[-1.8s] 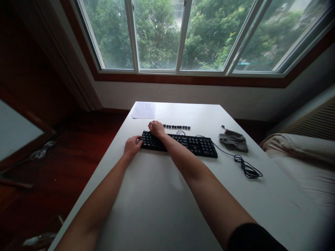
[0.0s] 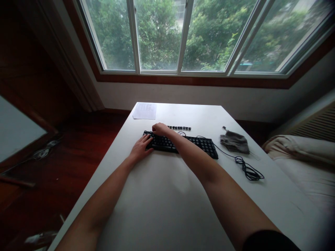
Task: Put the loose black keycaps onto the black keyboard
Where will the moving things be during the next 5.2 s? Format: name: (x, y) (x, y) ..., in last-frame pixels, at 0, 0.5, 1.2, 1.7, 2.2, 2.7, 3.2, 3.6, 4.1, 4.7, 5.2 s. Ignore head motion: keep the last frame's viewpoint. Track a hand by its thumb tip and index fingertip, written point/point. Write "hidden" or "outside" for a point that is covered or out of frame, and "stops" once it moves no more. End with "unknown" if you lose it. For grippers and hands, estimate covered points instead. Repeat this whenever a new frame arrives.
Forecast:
black keycap: hidden hidden hidden hidden hidden (164, 123) (162, 128) (161, 128) (161, 128) (159, 132) (158, 134)
right hand: (154, 132)/(153, 132) (154, 128)/(153, 130) (148, 127)/(152, 131) (148, 127)/(152, 131) (158, 125)/(158, 125) (164, 122)/(163, 122) (162, 129)/(162, 129) (162, 129)/(161, 129) (161, 131)/(159, 128) (159, 133)/(157, 131) (158, 136)/(156, 133)

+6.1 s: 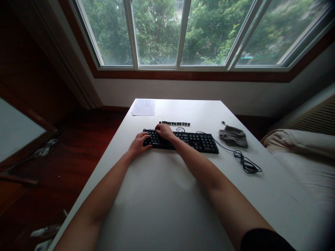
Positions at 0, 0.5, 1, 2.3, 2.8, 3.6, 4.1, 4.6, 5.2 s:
black keycap: (160, 123) (160, 123) (160, 123) (160, 128) (159, 131) (159, 130) (159, 131) hidden hidden
right hand: (157, 130)/(155, 130) (154, 125)/(156, 129) (152, 124)/(155, 127) (161, 128)/(160, 126) (161, 131)/(160, 131) (160, 131)/(160, 130) (161, 132)/(160, 131) (160, 126)/(160, 129) (155, 126)/(158, 130)

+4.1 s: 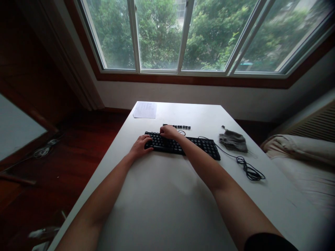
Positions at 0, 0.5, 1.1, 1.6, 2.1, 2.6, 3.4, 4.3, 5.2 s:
black keycap: (164, 125) (164, 125) (164, 125) (164, 125) (166, 129) (166, 133) (165, 135) (165, 134) hidden
right hand: (162, 134)/(161, 134) (161, 129)/(162, 132) (157, 129)/(159, 133) (163, 127)/(164, 123) (165, 129)/(164, 129) (166, 134)/(165, 134) (166, 136)/(165, 135) (166, 135)/(165, 134) (161, 130)/(163, 133)

